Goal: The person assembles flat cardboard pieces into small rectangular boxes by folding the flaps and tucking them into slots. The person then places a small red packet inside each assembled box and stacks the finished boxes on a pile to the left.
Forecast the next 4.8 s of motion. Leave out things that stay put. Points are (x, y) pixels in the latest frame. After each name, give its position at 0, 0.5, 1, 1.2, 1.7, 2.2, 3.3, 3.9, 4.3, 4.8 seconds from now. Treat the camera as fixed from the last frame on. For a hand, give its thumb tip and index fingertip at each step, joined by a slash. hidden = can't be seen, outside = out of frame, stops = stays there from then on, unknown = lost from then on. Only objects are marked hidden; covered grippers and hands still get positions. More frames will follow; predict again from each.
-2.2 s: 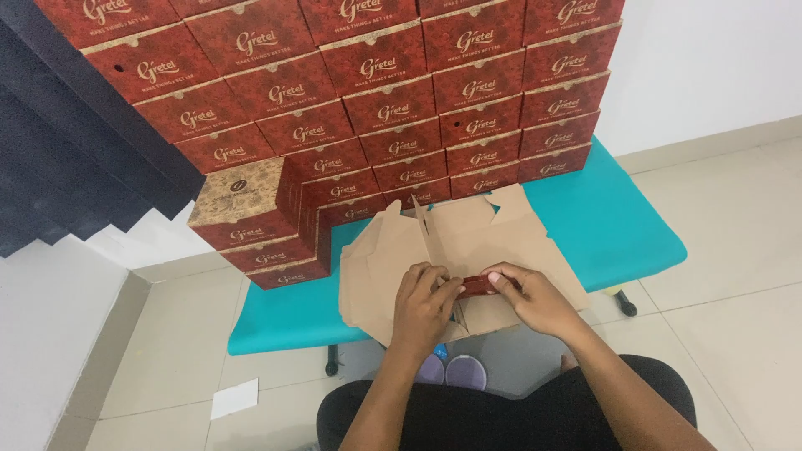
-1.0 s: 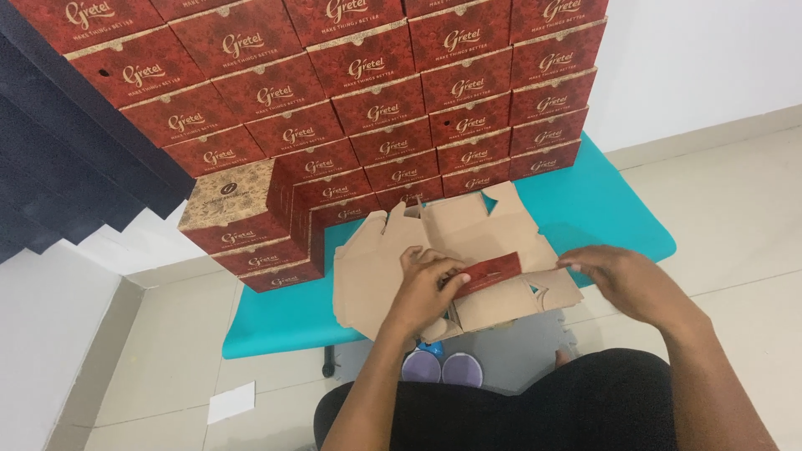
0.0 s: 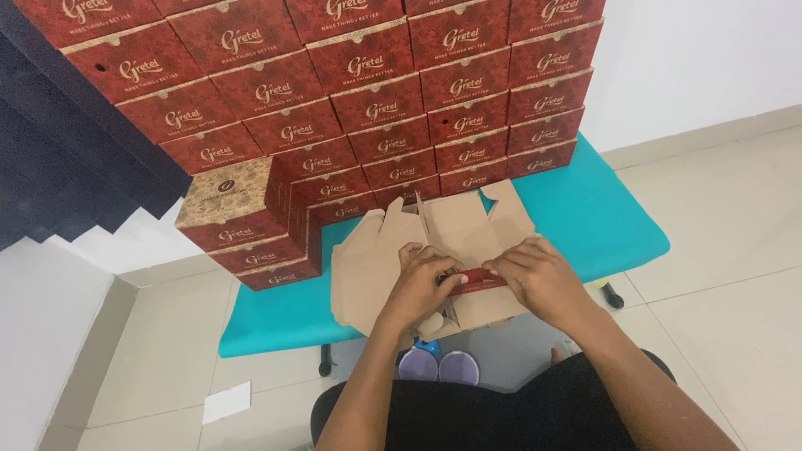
red and tan folding cardboard box: (461, 247) (458, 244) (463, 248) (462, 247) (461, 247) (460, 245) (459, 245) (497, 261) (513, 274) (487, 258)
left hand: (461, 278)/(464, 273) (450, 270)/(449, 269) (459, 277)/(450, 279) (450, 276)/(437, 280) (444, 276)/(441, 274) (455, 274)/(449, 271) (460, 278)/(462, 256) (471, 328)/(465, 271) (434, 271)/(444, 250) (429, 269)/(435, 266)
right hand: (496, 271)/(491, 272) (559, 293)/(557, 243) (561, 291)/(548, 289) (558, 289)/(541, 286) (537, 276)/(528, 270) (501, 257)/(498, 253) (496, 266)/(488, 263) (460, 308)/(461, 288) (473, 279)/(466, 245) (500, 327)/(471, 281)

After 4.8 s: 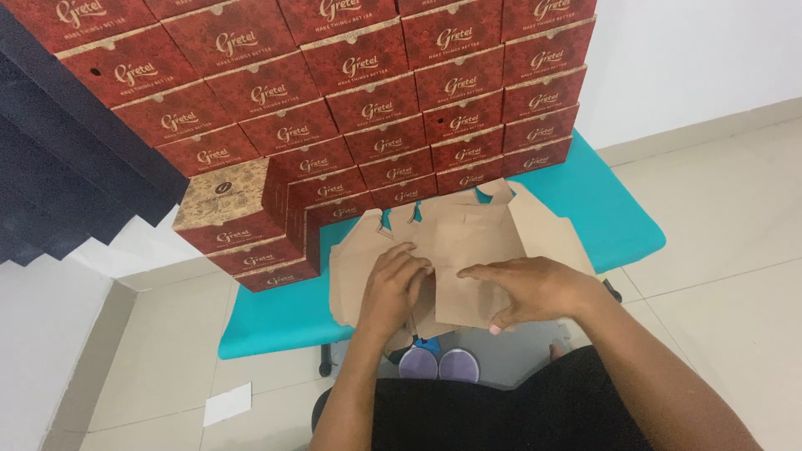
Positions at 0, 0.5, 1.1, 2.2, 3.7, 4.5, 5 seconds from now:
red and tan folding cardboard box: (482, 257) (460, 244) (454, 243) (455, 241) (451, 246) (440, 263) (452, 258)
left hand: (425, 269)/(431, 266) (411, 288)/(416, 282) (426, 265)/(422, 258) (447, 268)/(448, 260) (458, 280)/(461, 267) (386, 209)/(379, 196) (395, 261)/(398, 256)
right hand: (496, 325)/(467, 280) (487, 256)/(479, 257) (471, 254)/(465, 262) (489, 246)/(486, 250) (482, 261)/(478, 268) (501, 217)/(521, 179) (488, 230)/(486, 226)

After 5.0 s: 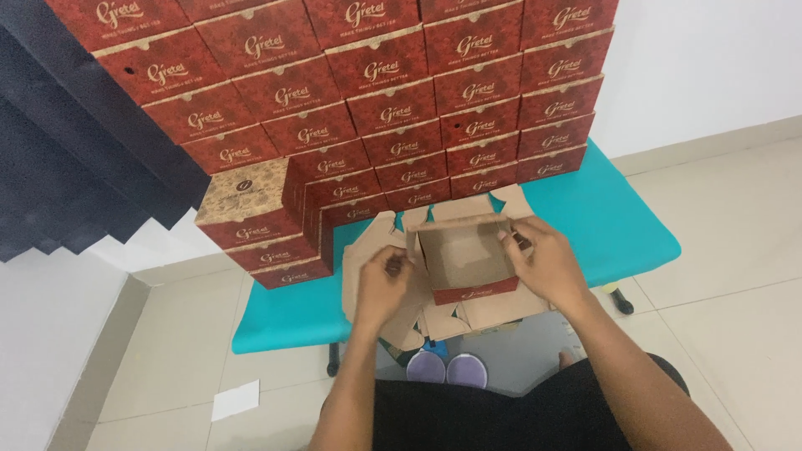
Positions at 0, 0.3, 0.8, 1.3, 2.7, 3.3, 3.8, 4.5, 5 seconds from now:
red and tan folding cardboard box: (466, 261) (463, 263) (462, 263) (460, 262) (224, 172) stops
left hand: (409, 262)/(412, 257) (424, 272)/(422, 271) (432, 280)/(418, 246) (436, 296)/(432, 270) (173, 193)/(160, 171) (353, 243)/(346, 223) (429, 261)/(414, 245) (410, 258)/(387, 240) (365, 246)/(345, 236)
right hand: (503, 234)/(501, 230) (504, 255)/(498, 225) (498, 279)/(489, 239) (499, 282)/(486, 258) (264, 184)/(257, 145) (429, 217)/(419, 198) (481, 259)/(478, 236) (503, 239)/(502, 220) (553, 198)/(553, 192)

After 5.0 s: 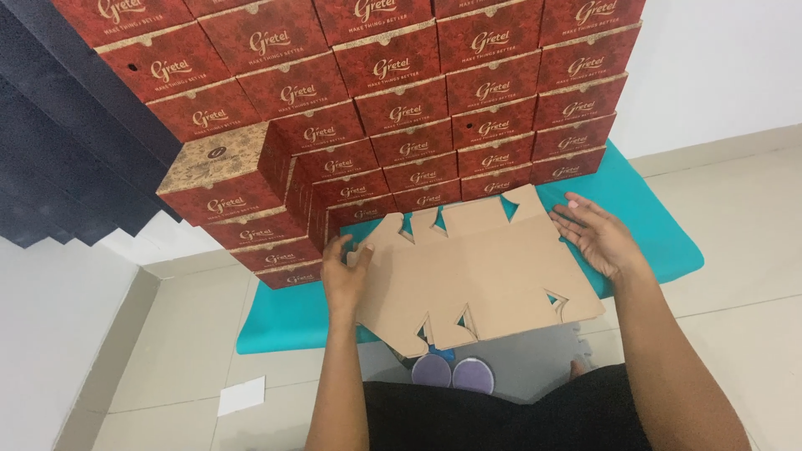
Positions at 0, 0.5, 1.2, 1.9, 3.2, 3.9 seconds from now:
stack of flat cardboard box blanks: (469, 269) (473, 279) (476, 197) (470, 185) (467, 188) (467, 191)
left hand: (371, 246)/(351, 235) (380, 274)/(347, 247) (357, 217)/(341, 207) (392, 243)/(380, 240) (380, 244)/(380, 239) (365, 248)/(361, 240)
right hand: (567, 201)/(566, 194) (540, 233)/(556, 201) (568, 165)/(580, 145) (539, 209)/(538, 201) (552, 201)/(541, 202) (571, 210)/(568, 201)

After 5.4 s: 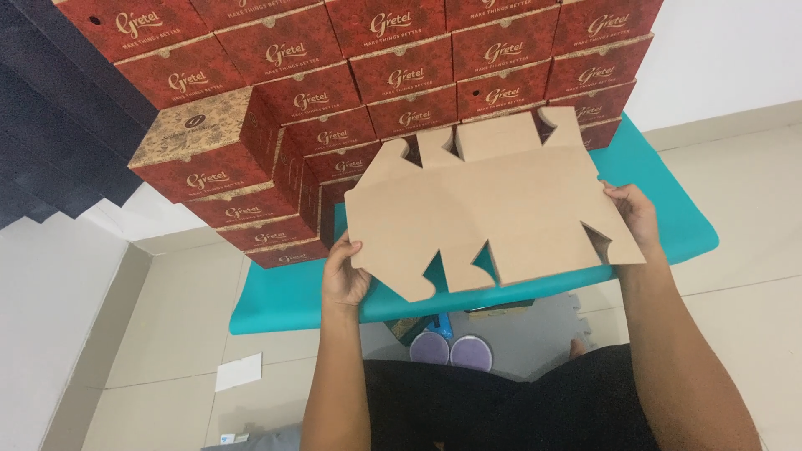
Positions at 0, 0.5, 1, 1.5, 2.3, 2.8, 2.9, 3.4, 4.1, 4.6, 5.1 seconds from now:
stack of flat cardboard box blanks: (482, 204) (476, 220) (476, 233) (476, 234) (474, 233) (474, 237) (474, 237) (472, 240) (472, 238) (472, 237) (477, 242)
left hand: (361, 244)/(366, 221) (355, 236)/(355, 228) (447, 290)/(450, 250) (467, 292)/(469, 282) (454, 309)/(464, 280) (405, 313)/(420, 281) (403, 312)/(421, 280) (402, 274)/(398, 264) (419, 329)/(409, 292) (385, 223)/(367, 204) (391, 214)/(385, 207)
right hand: (605, 190)/(591, 184) (586, 194)/(571, 195) (583, 226)/(577, 197) (571, 232)/(560, 210) (513, 233)/(510, 237) (565, 312)/(546, 266) (556, 315)/(541, 266) (586, 260)/(572, 254) (580, 327)/(580, 283) (545, 175)/(567, 154) (550, 199)/(547, 191)

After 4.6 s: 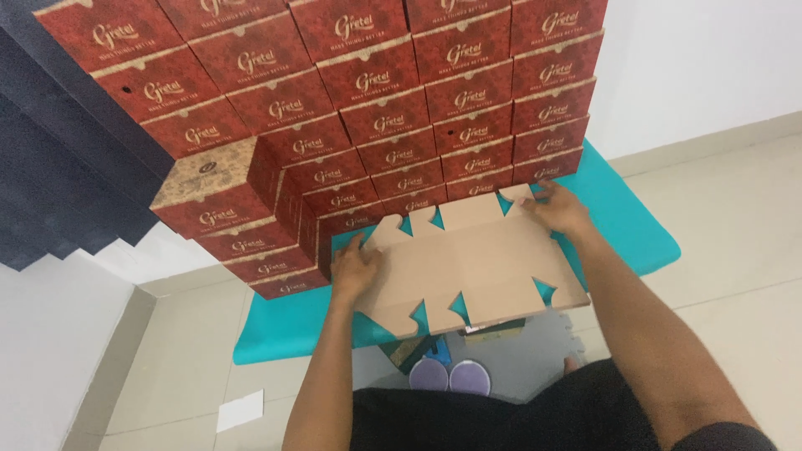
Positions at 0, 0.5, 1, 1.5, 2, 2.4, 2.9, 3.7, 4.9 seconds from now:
left hand: (379, 252)/(362, 236) (384, 243)/(378, 237) (425, 250)/(414, 211) (432, 239)/(420, 213) (431, 237)/(422, 219) (431, 260)/(432, 250) (424, 241)/(427, 238) (373, 275)/(352, 256) (439, 342)/(441, 314)
right hand: (521, 201)/(540, 181) (525, 221)/(523, 214) (487, 222)/(483, 187) (466, 236)/(480, 201) (477, 227)/(476, 203) (494, 233)/(489, 229) (482, 246)/(469, 230) (469, 222)/(462, 196) (517, 268)/(509, 269)

